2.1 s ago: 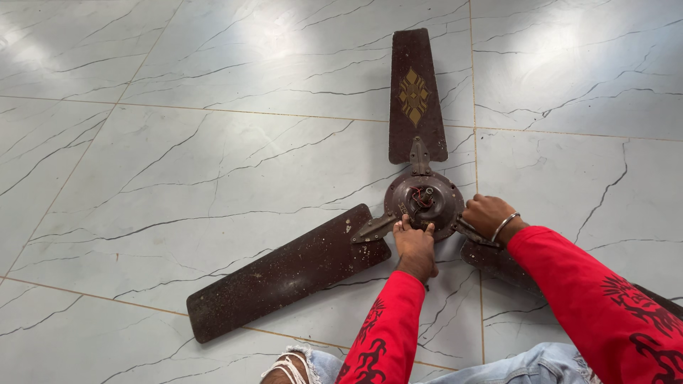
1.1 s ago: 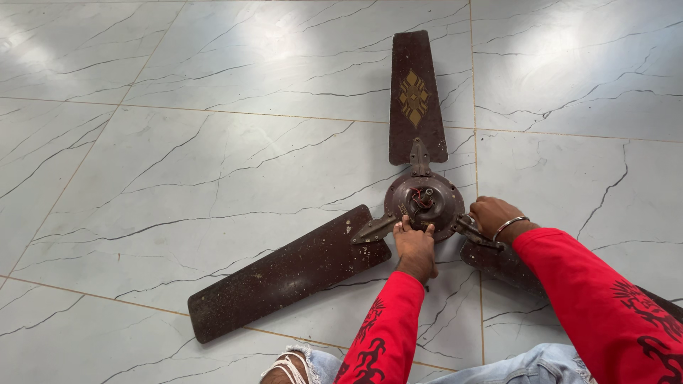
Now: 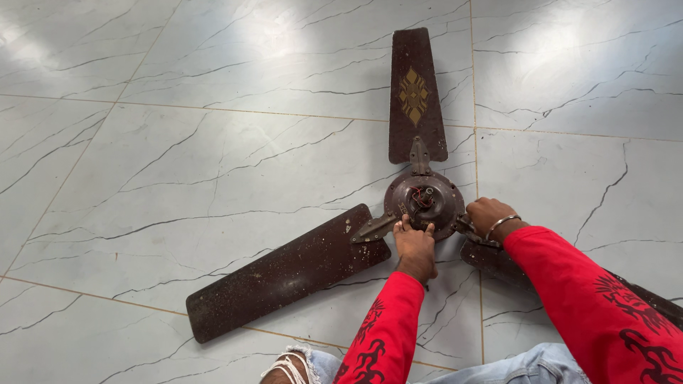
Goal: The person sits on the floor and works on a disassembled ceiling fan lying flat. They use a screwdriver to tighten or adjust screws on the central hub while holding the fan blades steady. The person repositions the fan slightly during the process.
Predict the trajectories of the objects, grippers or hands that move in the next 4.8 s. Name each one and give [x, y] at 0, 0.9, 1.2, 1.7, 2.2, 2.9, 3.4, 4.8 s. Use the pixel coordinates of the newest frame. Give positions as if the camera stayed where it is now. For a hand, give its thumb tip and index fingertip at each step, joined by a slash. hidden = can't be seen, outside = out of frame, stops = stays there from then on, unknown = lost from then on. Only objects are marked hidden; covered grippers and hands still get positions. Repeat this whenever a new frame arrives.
right hand: [473, 219]/[473, 217] [468, 213]/[474, 217] [473, 215]/[475, 218] [470, 215]/[477, 213] [457, 210]/[467, 215] [457, 212]/[468, 212] [459, 214]/[460, 206] [455, 213]/[460, 214]

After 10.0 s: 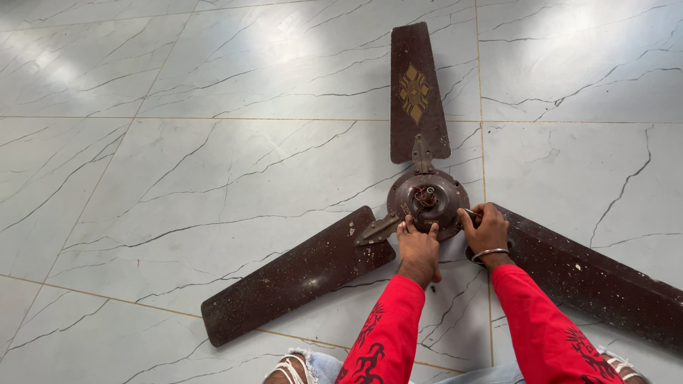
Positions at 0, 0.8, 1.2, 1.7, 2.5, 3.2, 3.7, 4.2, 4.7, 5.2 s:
small screwdriver: [473, 214] [471, 211] [476, 215] [471, 212] [469, 211] [510, 202] [517, 239] [493, 290] [480, 297] [485, 304]
small dark screw: hidden hidden hidden hidden hidden [505, 201] [455, 319] stops
left hand: [431, 279]/[433, 223] [431, 278]/[434, 223] [431, 280]/[434, 224] [432, 281]/[434, 224] [430, 280]/[434, 224] [431, 279]/[432, 222] [435, 276]/[434, 221] [430, 272]/[434, 222] [413, 257]/[422, 222] [420, 251]/[412, 222]
right hand: [455, 205]/[472, 206] [461, 204]/[467, 200] [459, 205]/[477, 208] [458, 203]/[473, 210] [463, 209]/[473, 207] [504, 196]/[503, 191] [506, 234]/[507, 232] [483, 290]/[490, 284] [468, 299]/[475, 295] [471, 302]/[476, 297]

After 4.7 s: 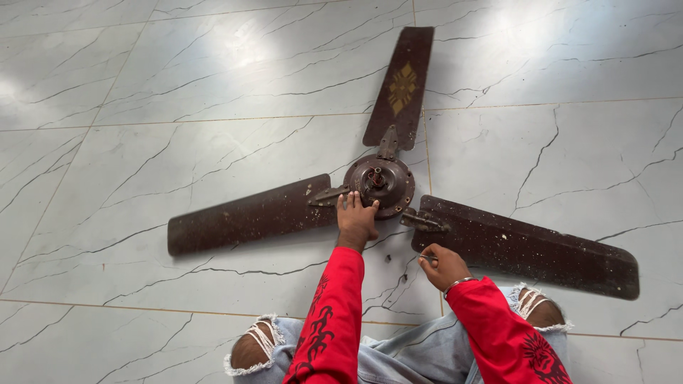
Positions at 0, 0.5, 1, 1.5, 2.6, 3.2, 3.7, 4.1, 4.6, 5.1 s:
small screwdriver: [429, 257] [433, 263] [426, 263] [420, 262] [431, 223] [437, 209] [433, 191] [430, 169] [418, 160] [414, 163]
left hand: [371, 231]/[377, 201] [377, 226]/[369, 202] [384, 210]/[349, 194] [379, 197]/[339, 181] [374, 177]/[367, 166] [404, 225]/[360, 179] [411, 215]/[366, 175] stops
right hand: [419, 259]/[425, 257] [422, 262]/[426, 259] [417, 264]/[421, 261] [413, 264]/[417, 261] [429, 225]/[431, 217] [438, 210]/[435, 203] [434, 185]/[431, 182] [426, 165]/[428, 159] [418, 155]/[420, 153] [413, 159]/[414, 153]

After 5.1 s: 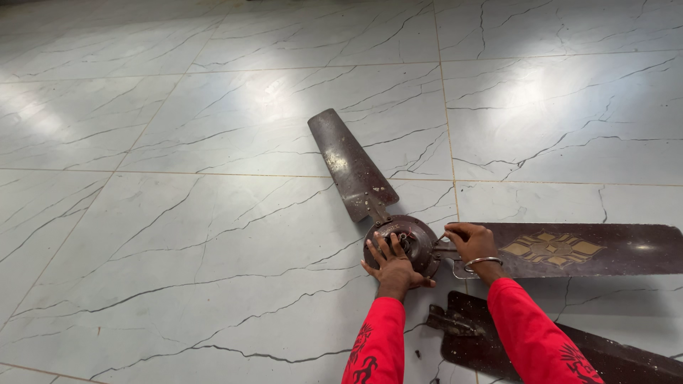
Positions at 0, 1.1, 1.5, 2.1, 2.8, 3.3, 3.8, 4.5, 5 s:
left hand: [436, 287]/[390, 233] [438, 287]/[389, 237] [433, 279]/[390, 236] [419, 279]/[421, 247] [420, 286]/[417, 240] [425, 284]/[420, 238] stops
right hand: [443, 231]/[444, 224] [434, 231]/[433, 223] [436, 228]/[437, 220] [437, 225]/[438, 218] [436, 225]/[438, 217] [424, 228]/[427, 219] [434, 226]/[437, 220] [444, 235]/[442, 232] [439, 234]/[446, 233]

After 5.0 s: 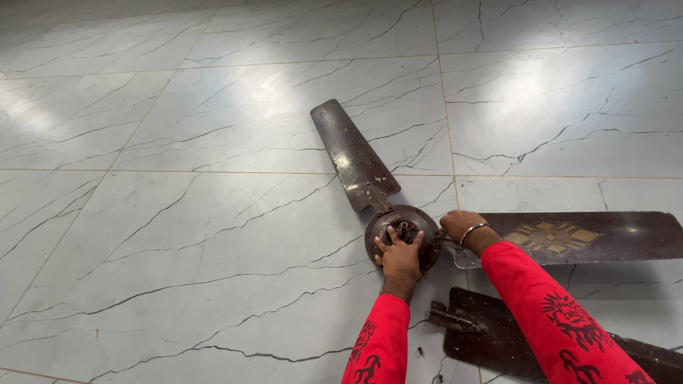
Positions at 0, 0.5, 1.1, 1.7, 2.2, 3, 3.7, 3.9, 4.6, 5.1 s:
right hand: [438, 229]/[445, 228] [439, 230]/[446, 227] [443, 232]/[445, 230] [446, 231]/[448, 226] [449, 230]/[448, 222] [448, 230]/[450, 223] [457, 237]/[456, 233] [452, 234]/[452, 229] [448, 233]/[454, 228] [453, 240]/[456, 235]

